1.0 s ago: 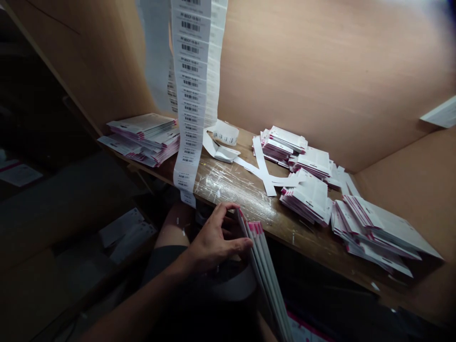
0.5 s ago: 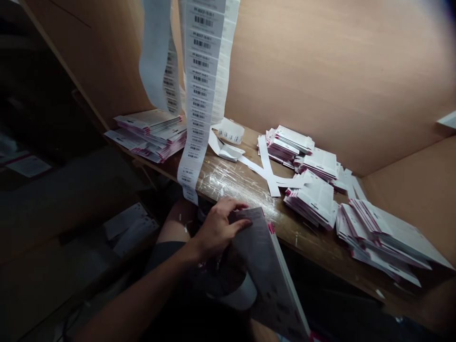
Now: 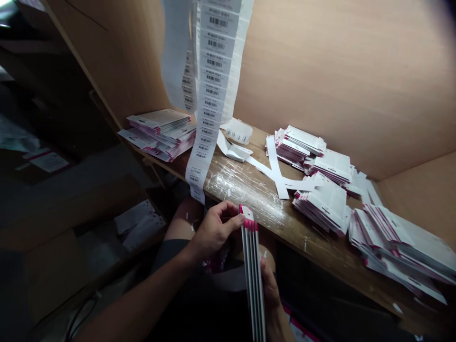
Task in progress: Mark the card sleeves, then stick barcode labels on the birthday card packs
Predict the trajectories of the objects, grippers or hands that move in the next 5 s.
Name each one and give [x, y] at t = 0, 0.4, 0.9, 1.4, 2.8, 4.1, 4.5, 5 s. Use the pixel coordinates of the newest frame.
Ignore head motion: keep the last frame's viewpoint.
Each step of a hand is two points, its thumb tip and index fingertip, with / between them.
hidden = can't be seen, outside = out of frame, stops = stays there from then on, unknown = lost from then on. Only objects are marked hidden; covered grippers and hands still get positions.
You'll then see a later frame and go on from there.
stack of pink and white birthday card packs: [253, 274] [242, 277] [231, 274] [231, 279] [237, 291] [231, 296] stops
white paper band: [229, 280] [209, 280] hidden hidden hidden [255, 282] [254, 284] [248, 291]
left hand: [249, 216]/[242, 218] [226, 222]/[226, 218] [221, 226]/[224, 233] [208, 241]/[215, 242] unknown
right hand: [262, 258]/[247, 248] [260, 267]/[250, 251] [247, 274]/[243, 262] [248, 274]/[242, 265] [255, 280]/[243, 261] [249, 282]/[244, 257] [247, 291]/[244, 261] [247, 294]/[245, 265]

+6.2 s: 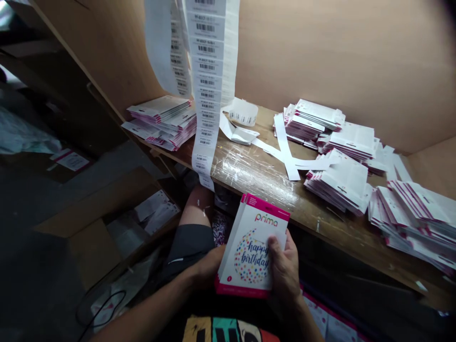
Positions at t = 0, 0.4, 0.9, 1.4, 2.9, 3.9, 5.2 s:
stack of pink and white birthday card packs: [255, 247] [248, 238] [242, 235] [238, 231] [235, 226] [184, 135] [215, 167]
long strip of barcode labels: [207, 84] [207, 84] [207, 84] [207, 84] [207, 84] [212, 33] [212, 24]
white paper band: [274, 239] [212, 214] [240, 228] [238, 225] [234, 221] [181, 129] [214, 164]
small barcode label: hidden hidden hidden hidden hidden [211, 169] [219, 163]
left hand: [241, 251]/[248, 255] [227, 225]/[223, 227] [227, 216]/[234, 219] [230, 218]/[230, 214] [228, 215]/[234, 215] [174, 130]/[170, 124] [212, 164]/[212, 163]
right hand: [270, 235]/[271, 225] [258, 228]/[264, 222] [247, 226]/[257, 218] [251, 224]/[253, 217] [245, 221]/[250, 216] [202, 175]/[212, 166] [230, 162]/[246, 152]

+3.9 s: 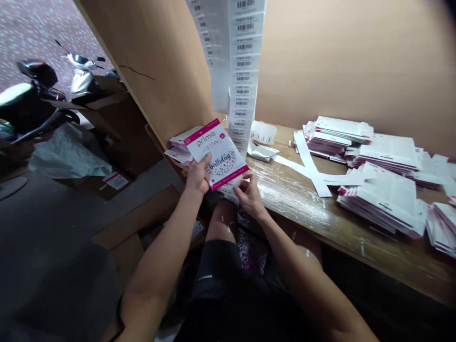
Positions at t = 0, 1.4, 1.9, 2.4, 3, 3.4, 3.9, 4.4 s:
stack of pink and white birthday card packs: [217, 156] [248, 183] outside [349, 341] [349, 341] [349, 341] [349, 341] hidden
stack of pink and white birthday card packs: [383, 195] [383, 195] [383, 195] [383, 195] [384, 185] [421, 170] [301, 179] [267, 174]
long strip of barcode labels: [244, 81] [234, 61] stops
white paper band: [216, 152] [249, 181] outside hidden hidden hidden hidden hidden
small barcode label: [242, 185] [254, 180] outside hidden hidden hidden hidden hidden
left hand: [212, 153]/[207, 149] [249, 182]/[246, 180] [319, 253]/[311, 241] [320, 245]/[317, 242] [348, 210]/[340, 207] [326, 203]/[324, 201] [300, 177]/[295, 169] [261, 166]/[257, 163]
right hand: [234, 190]/[243, 183] [263, 179]/[277, 170] outside unknown

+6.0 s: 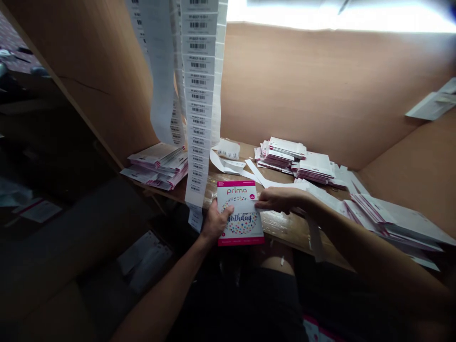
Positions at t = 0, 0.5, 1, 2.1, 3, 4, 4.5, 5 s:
stack of pink and white birthday card packs: [239, 213] [241, 230] [236, 235] [160, 176] [210, 169] [214, 192] [340, 275] outside
long strip of barcode labels: [199, 105] [199, 105] [199, 105] [200, 102] [208, 92] [201, 94] stops
white paper band: [244, 206] [240, 225] [194, 225] [158, 173] [210, 165] [214, 194] [340, 277] hidden
small barcode label: hidden hidden hidden hidden [225, 208] [225, 193] [342, 279] hidden
left hand: [233, 204]/[229, 198] [232, 219]/[228, 210] unknown
right hand: [255, 210]/[267, 207] [249, 220]/[245, 219] [246, 228]/[241, 225] [197, 188]/[202, 186] [226, 214]/[224, 208] [227, 190]/[234, 188] [363, 291]/[363, 286] outside

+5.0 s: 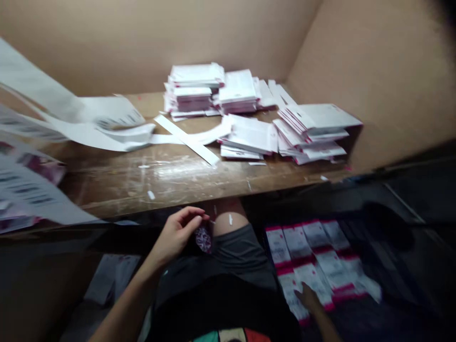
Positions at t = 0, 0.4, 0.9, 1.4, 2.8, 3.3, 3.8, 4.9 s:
stack of pink and white birthday card packs: [247, 136] [247, 136] [246, 143] [239, 156] [124, 195] [121, 213] [117, 230] [139, 226]
white paper band: [187, 140] [187, 140] [187, 140] [187, 140] [187, 140] [162, 133] [172, 131] [147, 216]
left hand: [202, 217]/[202, 214] [184, 208]/[187, 206] [242, 148]/[241, 148] [230, 164]/[229, 158] [106, 201]/[121, 193] unknown
right hand: [291, 277]/[299, 284] [252, 154]/[256, 143] [228, 132]/[244, 130] [234, 143]/[234, 141] [157, 198]/[151, 184] [172, 133]/[178, 137] [181, 136]/[184, 136] [147, 204]/[159, 193]

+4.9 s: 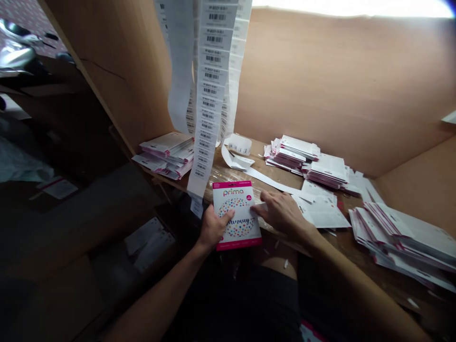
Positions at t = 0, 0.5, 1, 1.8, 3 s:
stack of pink and white birthday card packs: [237, 216] [246, 223] [242, 229] [230, 230] [221, 157]
long strip of barcode labels: [210, 100] [210, 100] [210, 100] [210, 100] [232, 75]
white paper band: [244, 213] [248, 221] [219, 230] [226, 232] [222, 157]
left hand: [235, 210]/[227, 203] [229, 216]/[238, 218] [223, 218]/[234, 221] [220, 223]/[225, 220] [221, 155]/[216, 149]
right hand: [253, 207]/[261, 205] [260, 220]/[255, 214] [254, 225]/[253, 221] [239, 228]/[240, 223] [229, 205]/[239, 199]

